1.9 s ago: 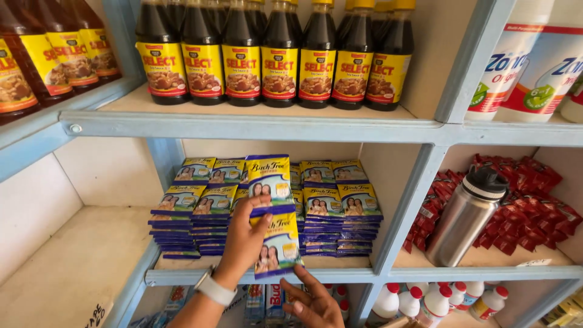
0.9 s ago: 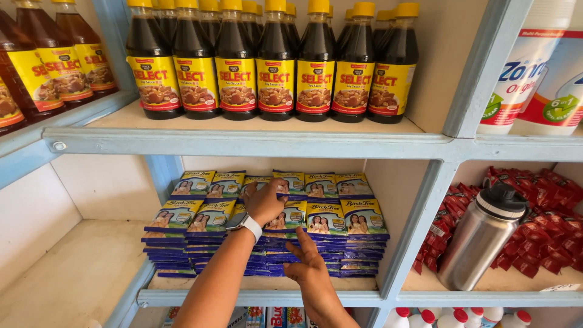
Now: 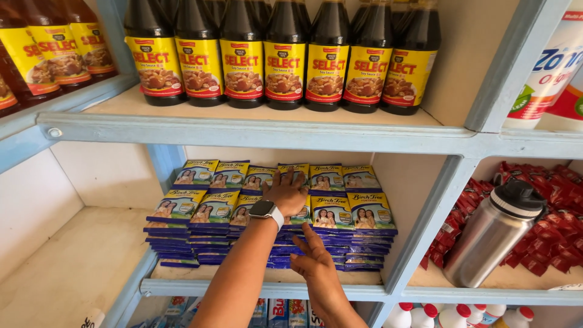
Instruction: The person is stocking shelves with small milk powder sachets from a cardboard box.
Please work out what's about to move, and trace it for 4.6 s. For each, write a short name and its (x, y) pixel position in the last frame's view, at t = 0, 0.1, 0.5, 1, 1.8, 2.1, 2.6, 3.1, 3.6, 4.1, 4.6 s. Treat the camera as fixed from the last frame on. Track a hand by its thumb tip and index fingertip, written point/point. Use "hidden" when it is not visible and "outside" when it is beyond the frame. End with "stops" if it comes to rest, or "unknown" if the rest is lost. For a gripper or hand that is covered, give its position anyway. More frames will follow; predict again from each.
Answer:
yellow Birch Tree twin sachet strip: hidden hidden hidden hidden hidden hidden outside outside outside outside (313, 310)
left hand: (306, 187)/(302, 171) (305, 188)/(301, 171) (307, 188)/(302, 172) (383, 290)/(392, 274) outside outside outside outside outside outside (285, 323)/(292, 307)
right hand: (296, 258)/(306, 226) (295, 257)/(306, 226) (303, 299)/(310, 259) outside outside outside outside outside outside outside (339, 299)/(332, 287)

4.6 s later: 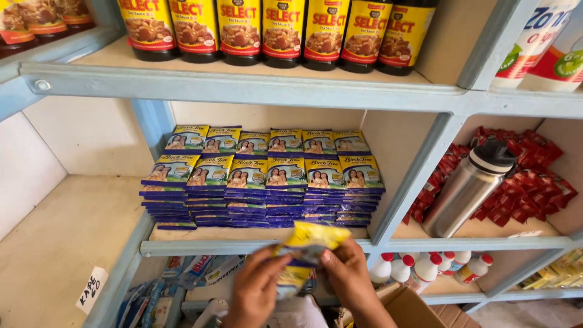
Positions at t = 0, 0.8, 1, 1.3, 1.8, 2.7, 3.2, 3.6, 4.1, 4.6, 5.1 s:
yellow Birch Tree twin sachet strip: (305, 257) (250, 143) (255, 147) (256, 154) (254, 155) stops
left hand: (282, 267)/(287, 253) (247, 138)/(246, 128) (253, 140)/(250, 130) (255, 145)/(254, 140) (265, 152)/(259, 141) (257, 145)/(261, 140) (329, 300)/(330, 294) outside outside outside outside
right hand: (329, 246)/(322, 237) (275, 163)/(281, 148) (275, 163)/(281, 149) (276, 164)/(281, 149) (275, 165)/(281, 149) (294, 170)/(297, 147) unknown

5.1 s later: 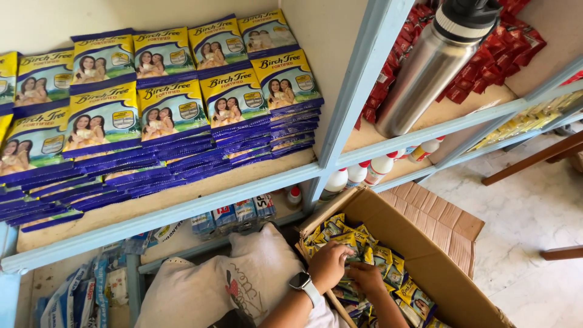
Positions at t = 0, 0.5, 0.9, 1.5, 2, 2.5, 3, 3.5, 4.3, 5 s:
yellow Birch Tree twin sachet strip: (351, 253) (337, 257) (280, 274) (272, 269) (265, 263) (51, 202) (16, 69) (48, 89) (46, 96) (47, 86)
left hand: (345, 254)/(350, 253) (300, 236)/(327, 240) (267, 259)/(279, 246) (251, 278)/(219, 231) (246, 293)/(233, 262) (23, 233)/outside outside (25, 75)/(28, 56) (68, 88)/(46, 56) outside
right hand: (348, 272)/(351, 263) (355, 280)/(349, 265) (317, 286)/(318, 275) (274, 285)/(274, 260) (266, 276)/(268, 248) (149, 298)/(130, 260) (25, 161)/(24, 137) (43, 149)/(22, 137) (157, 180)/(146, 166) (391, 265)/(386, 253)

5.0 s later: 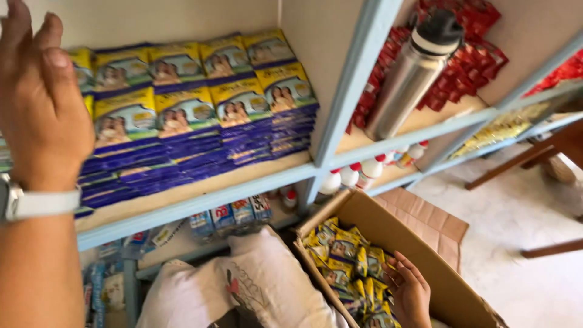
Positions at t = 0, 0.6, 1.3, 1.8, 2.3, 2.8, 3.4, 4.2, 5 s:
yellow Birch Tree twin sachet strip: hidden hidden (361, 259) (375, 252) (351, 256) (320, 256) (249, 256) (13, 94) (35, 106)
left hand: (70, 67)/(75, 37) (359, 270)/(357, 266) (354, 281)/(353, 275) (368, 255)/(364, 230) (331, 302)/(339, 272) (305, 297)/(310, 280) (229, 268)/(233, 248) outside (69, 81)/(54, 61)
right hand: (400, 265)/(395, 254) (368, 264)/(365, 263) (357, 277)/(360, 266) (381, 264)/(393, 229) (359, 246)/(364, 219) (328, 246)/(330, 215) (265, 263)/(250, 224) (47, 180)/(35, 139) (146, 226)/(109, 196)

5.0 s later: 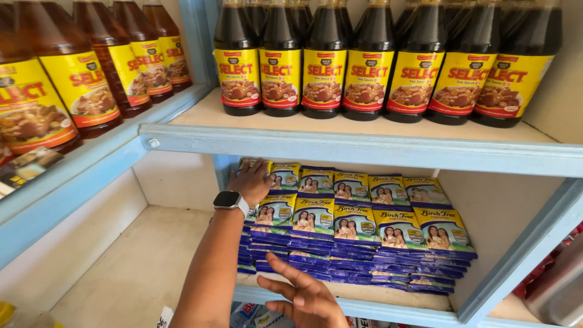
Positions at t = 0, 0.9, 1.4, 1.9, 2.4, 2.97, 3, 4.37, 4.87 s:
left hand: (270, 175)/(265, 161) (325, 203)/(322, 184) outside outside outside outside outside outside unknown
right hand: (301, 299)/(276, 263) outside outside outside outside outside outside outside outside

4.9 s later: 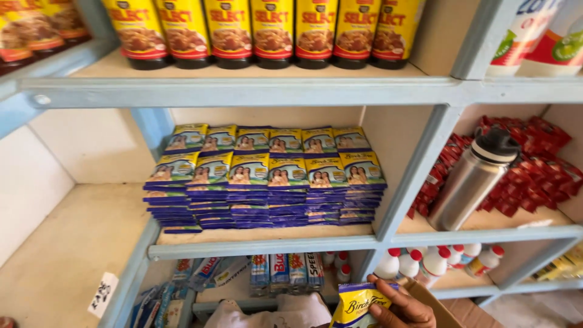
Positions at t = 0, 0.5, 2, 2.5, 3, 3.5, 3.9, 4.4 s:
yellow Birch Tree twin sachet strip: (357, 314) (267, 249) (285, 153) (283, 152) (305, 162) stops

